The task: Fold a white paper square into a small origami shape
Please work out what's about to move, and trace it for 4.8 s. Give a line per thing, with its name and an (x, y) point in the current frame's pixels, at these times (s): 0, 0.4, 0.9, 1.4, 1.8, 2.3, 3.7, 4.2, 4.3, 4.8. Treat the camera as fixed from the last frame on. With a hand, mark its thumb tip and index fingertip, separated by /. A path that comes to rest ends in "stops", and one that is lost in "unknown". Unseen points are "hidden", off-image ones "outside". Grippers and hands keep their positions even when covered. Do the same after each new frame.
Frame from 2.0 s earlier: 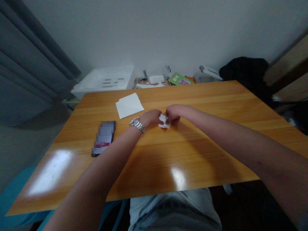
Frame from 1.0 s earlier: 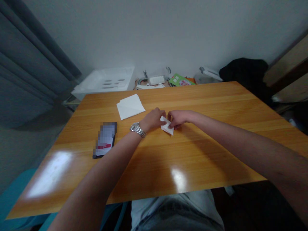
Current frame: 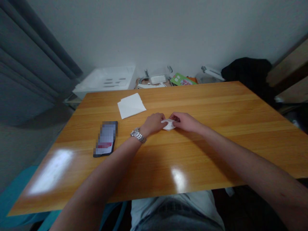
left hand: (166, 123)/(164, 122) (167, 119)/(165, 118) (166, 122)/(166, 120) (168, 120)/(168, 120) (168, 121)/(167, 120) (166, 127)/(170, 119) (162, 119)/(168, 117) (169, 122)/(168, 119) (168, 122)/(169, 120) (169, 122)/(168, 124)

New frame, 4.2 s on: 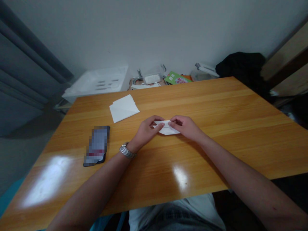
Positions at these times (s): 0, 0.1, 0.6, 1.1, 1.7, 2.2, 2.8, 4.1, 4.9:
folded white origami paper: (167, 128) (167, 128) (166, 129) (166, 129) (166, 128) (167, 130) (165, 134) (166, 125) (169, 127)
left hand: (164, 124)/(163, 120) (164, 124)/(164, 121) (164, 124)/(163, 125) (163, 123)/(163, 126) (163, 122)/(162, 124) (164, 124)/(163, 127) (166, 126)/(164, 128) (162, 123)/(162, 121) (163, 122)/(163, 121)
right hand: (169, 123)/(169, 126) (169, 123)/(169, 125) (169, 124)/(168, 127) (168, 125)/(168, 126) (170, 123)/(170, 123) (171, 123)/(171, 123) (168, 124)/(169, 126) (173, 119)/(173, 121) (169, 124)/(171, 127)

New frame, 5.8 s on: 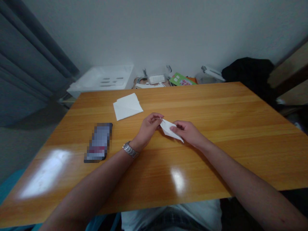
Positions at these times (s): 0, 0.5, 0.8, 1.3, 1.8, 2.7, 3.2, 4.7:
left hand: (163, 120)/(162, 118) (166, 120)/(165, 118) (165, 120)/(166, 117) (163, 118)/(164, 116) (163, 118)/(165, 116) (166, 121)/(165, 117) (167, 122)/(166, 124) (162, 120)/(167, 118)
right hand: (169, 127)/(169, 130) (169, 128)/(170, 131) (169, 129)/(169, 131) (169, 130)/(168, 131) (169, 129)/(170, 132) (169, 130)/(170, 133) (172, 126)/(172, 129) (175, 123)/(175, 126)

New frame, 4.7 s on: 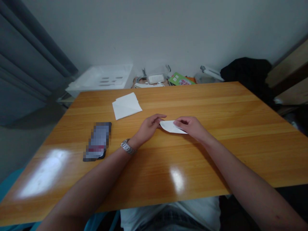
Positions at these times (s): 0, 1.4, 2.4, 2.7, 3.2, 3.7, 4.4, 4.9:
folded white origami paper: (172, 127) (169, 121) (169, 124) (170, 128) (171, 126) (169, 124) stops
left hand: (161, 119)/(166, 117) (165, 120)/(163, 122) (166, 123)/(161, 122) (168, 123)/(166, 119) (167, 124)/(168, 122) (164, 124)/(166, 121) (166, 122)/(164, 120) (165, 122)/(165, 118)
right hand: (174, 123)/(174, 126) (173, 123)/(171, 122) (173, 124)/(170, 119) (174, 125)/(168, 122) (175, 125)/(170, 120) (174, 122)/(171, 119) (172, 123)/(172, 120) (173, 122)/(173, 122)

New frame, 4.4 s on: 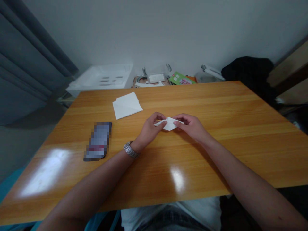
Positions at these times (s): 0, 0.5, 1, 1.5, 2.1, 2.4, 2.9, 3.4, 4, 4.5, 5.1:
left hand: (166, 122)/(164, 120) (166, 122)/(165, 117) (169, 123)/(167, 123) (171, 125)/(168, 125) (172, 127)/(171, 129) (173, 127)/(171, 129) (172, 127)/(169, 129) (172, 126)/(170, 126) (167, 130)/(171, 124) (171, 134)/(172, 126) (171, 134)/(172, 125)
right hand: (173, 123)/(172, 120) (174, 121)/(173, 122) (172, 124)/(171, 123) (174, 121)/(174, 117) (175, 120)/(175, 118) (174, 120)/(174, 121) (178, 116)/(175, 122) (173, 121)/(174, 123) (177, 120)/(177, 121) (174, 124)/(171, 117) (171, 131)/(169, 119)

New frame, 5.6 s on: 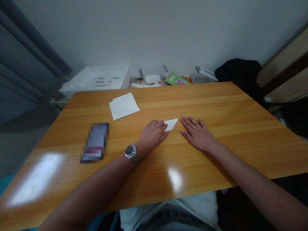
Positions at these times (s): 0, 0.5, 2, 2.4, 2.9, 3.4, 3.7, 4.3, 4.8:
folded white origami paper: (168, 125) (167, 126) (171, 136) (170, 133) (167, 130) stops
left hand: (169, 132)/(168, 127) (168, 134)/(170, 128) (167, 151)/(172, 137) (166, 146)/(170, 135) (168, 145)/(168, 130) (168, 147)/(169, 133) stops
right hand: (182, 131)/(180, 119) (180, 131)/(176, 121) (175, 134)/(168, 130) (175, 132)/(169, 128) (175, 138)/(169, 130) (175, 137)/(169, 129) (175, 139)/(168, 130) (175, 130)/(170, 121) (175, 136)/(168, 127)

